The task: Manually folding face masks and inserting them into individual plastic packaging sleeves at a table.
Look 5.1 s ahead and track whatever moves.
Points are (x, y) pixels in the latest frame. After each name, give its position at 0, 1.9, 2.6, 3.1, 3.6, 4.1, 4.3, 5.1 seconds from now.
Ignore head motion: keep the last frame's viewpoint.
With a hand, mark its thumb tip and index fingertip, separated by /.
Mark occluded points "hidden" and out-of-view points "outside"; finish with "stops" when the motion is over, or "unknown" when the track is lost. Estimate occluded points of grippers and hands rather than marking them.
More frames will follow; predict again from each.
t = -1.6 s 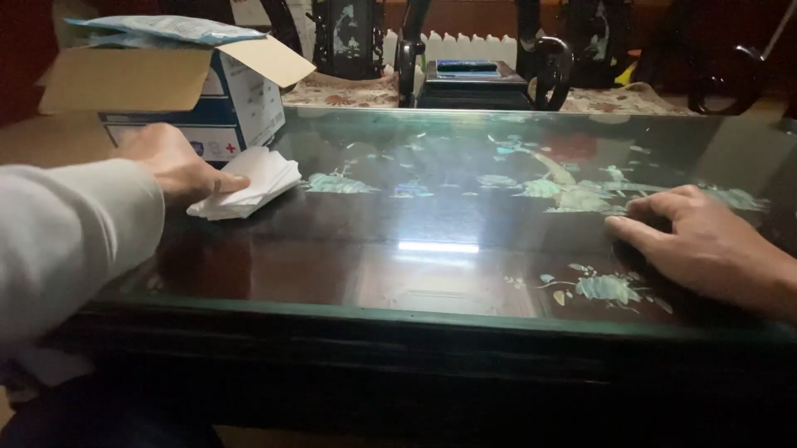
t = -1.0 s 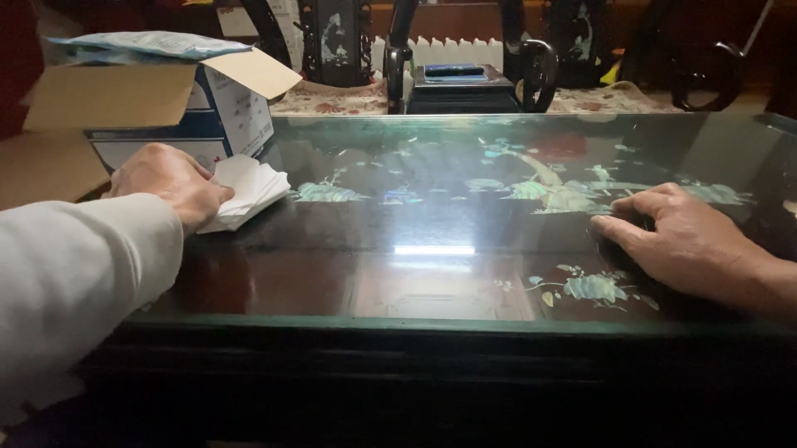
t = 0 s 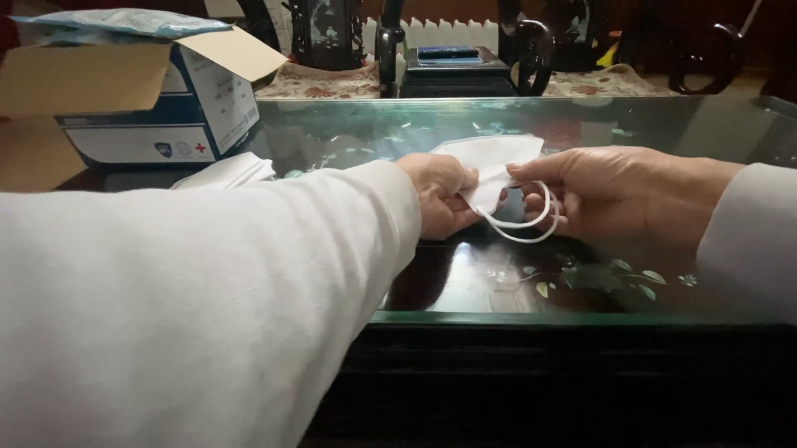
white folded face mask: (491, 164) (480, 190) (516, 182) (497, 192) hidden hidden hidden hidden
blue and white plastic mask pouch: hidden hidden (562, 169) (560, 195) (572, 209) (579, 211) (579, 209) (696, 190)
left hand: (477, 177)/(485, 176) (464, 180)/(442, 189) (497, 176)/(506, 189) (475, 185)/(507, 180) (536, 220)/(514, 207) (517, 213)/(502, 213) (485, 209)/(492, 197) (227, 199)/(163, 201)
right hand: (506, 178)/(511, 179) (735, 120)/(721, 122) (562, 193)/(562, 220) (512, 183)/(521, 224) (540, 180)/(528, 185) (537, 189)/(514, 169) (531, 199)/(507, 183) (684, 185)/(685, 197)

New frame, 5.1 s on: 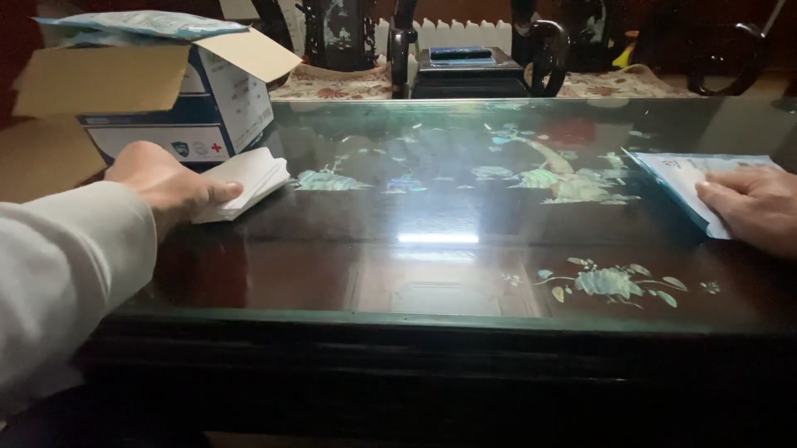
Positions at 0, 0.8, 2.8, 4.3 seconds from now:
white folded face mask: (247, 177) (448, 89) (494, 189) (510, 201)
blue and white plastic mask pouch: (710, 187) (692, 193) (692, 193) (561, 203)
left hand: (244, 192)/(182, 194) (405, 81)/(400, 87) (479, 174)/(477, 169) (505, 166)/(533, 172)
right hand: (697, 182)/(698, 195) (660, 90)/(641, 115) (568, 145)/(562, 154) (554, 160)/(553, 172)

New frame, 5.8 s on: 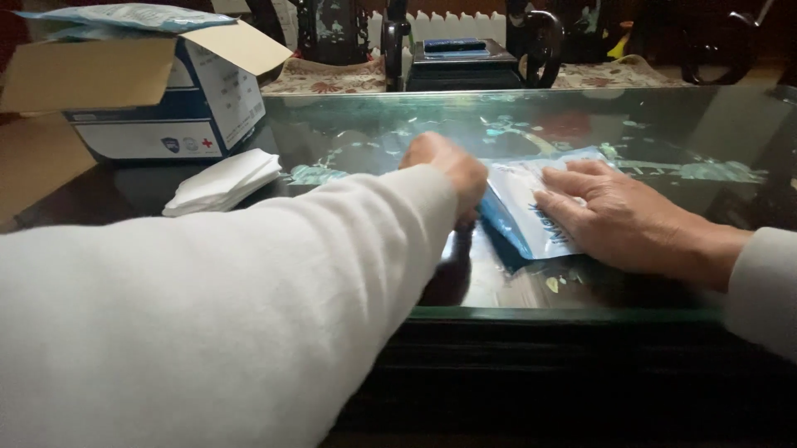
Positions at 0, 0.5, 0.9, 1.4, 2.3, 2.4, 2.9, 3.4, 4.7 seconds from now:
white folded face mask: hidden hidden (238, 175) (339, 98) (475, 143) (475, 147) (480, 127) (471, 164) (523, 169)
blue and white plastic mask pouch: (554, 205) (701, 185) (707, 186) (700, 166) (700, 166) (700, 166) (700, 166) (700, 166) (569, 169)
left hand: (469, 193)/(457, 192) (348, 153)/(345, 144) (233, 186)/(172, 192) (305, 96)/(301, 106) (464, 167)/(457, 176) (462, 171)/(458, 180) (463, 175)/(466, 172) (404, 116)/(461, 149) (512, 157)/(516, 158)
right hand: (538, 194)/(538, 178) (697, 177)/(699, 168) (709, 170)/(711, 165) (710, 169)/(716, 163) (483, 168)/(487, 165) (489, 166)/(490, 166) (492, 162)/(490, 155) (496, 168)/(495, 163) (576, 150)/(567, 162)

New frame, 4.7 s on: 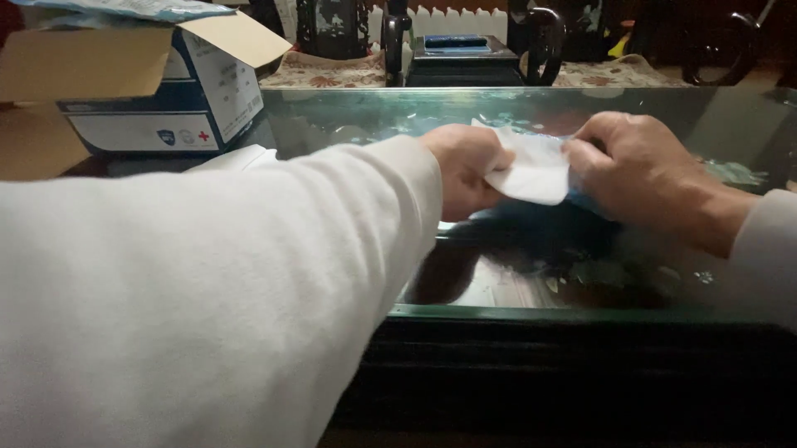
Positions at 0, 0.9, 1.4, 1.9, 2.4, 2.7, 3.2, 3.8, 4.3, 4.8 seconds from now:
white folded face mask: (526, 168) (506, 186) hidden hidden hidden hidden hidden hidden hidden hidden
white folded face mask: hidden hidden hidden hidden hidden (240, 169) (299, 89) (490, 147) (481, 140) (493, 144)
blue and white plastic mask pouch: (575, 168) (566, 214) (564, 205) (571, 196) (649, 184) (706, 182) (706, 173) stops
left hand: (515, 155)/(519, 157) (506, 186)/(490, 171) (522, 179)/(493, 182) (496, 190)/(479, 186) (387, 151)/(368, 150) (227, 184)/(174, 187) (272, 92)/(270, 84) (457, 141)/(464, 147) (478, 174)/(477, 176) (466, 169)/(480, 169)
right hand: (580, 149)/(570, 162) (512, 159)/(524, 187) (537, 166)/(543, 142) (525, 181)/(519, 161) (636, 181)/(635, 195) (704, 174)/(708, 163) (713, 152)/(732, 143) (497, 160)/(499, 163) (493, 169)/(490, 170) (537, 148)/(504, 167)

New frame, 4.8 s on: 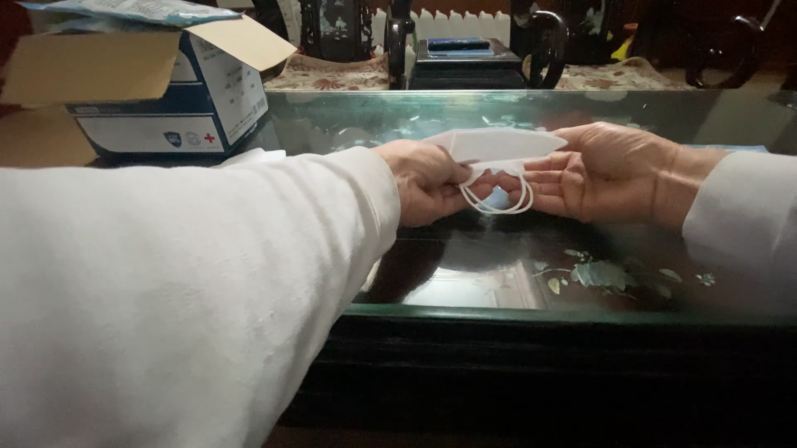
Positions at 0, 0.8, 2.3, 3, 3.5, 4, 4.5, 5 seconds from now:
white folded face mask: (496, 147) (500, 182) (524, 191) hidden hidden hidden hidden hidden
blue and white plastic mask pouch: (729, 151) (729, 151) (573, 197) (590, 202) (592, 206) (620, 188) (703, 186) (698, 183)
left hand: (469, 172)/(482, 171) (481, 166)/(491, 167) (516, 164)/(538, 171) (528, 206)/(526, 193) (519, 186)/(506, 190) (453, 200)/(453, 220) (393, 158)/(405, 148) (219, 179)/(208, 172)
right hand: (540, 150)/(507, 169) (645, 156)/(680, 143) (545, 164)/(537, 207) (565, 162)/(551, 160) (550, 177)/(544, 166) (607, 178)/(610, 195) (687, 172)/(696, 172) (687, 173)/(695, 171)

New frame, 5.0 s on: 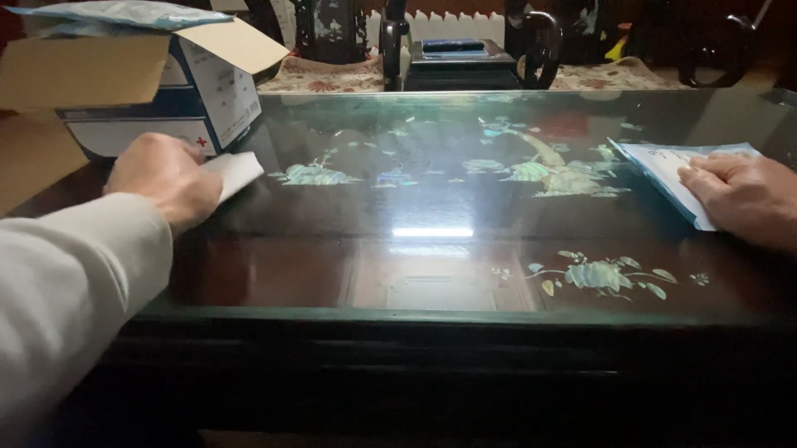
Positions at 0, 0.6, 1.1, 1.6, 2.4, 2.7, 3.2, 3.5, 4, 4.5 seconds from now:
white folded face mask: (233, 172) (220, 148) (490, 152) (493, 150) (494, 159) (490, 153) (484, 147) (492, 153) (488, 176) (492, 177)
blue and white plastic mask pouch: (694, 180) (695, 183) (711, 164) (711, 164) (711, 164) (711, 164) (711, 164) (711, 164) (711, 164) (690, 167)
left hand: (217, 181)/(205, 175) (238, 156)/(188, 135) (464, 146)/(454, 157) (459, 143)/(466, 162) (489, 167)/(487, 172) (482, 179)/(485, 183) (477, 181)/(489, 184) (475, 179)/(489, 171) (476, 163)/(482, 163) (480, 168)/(488, 171)
right hand: (683, 172)/(691, 169) (682, 171)/(691, 169) (683, 138)/(719, 121) (502, 169)/(505, 174) (501, 173)/(500, 180) (503, 172)/(498, 179) (505, 173)/(500, 175) (525, 164)/(497, 176) (517, 161)/(525, 161) (631, 183)/(676, 168)

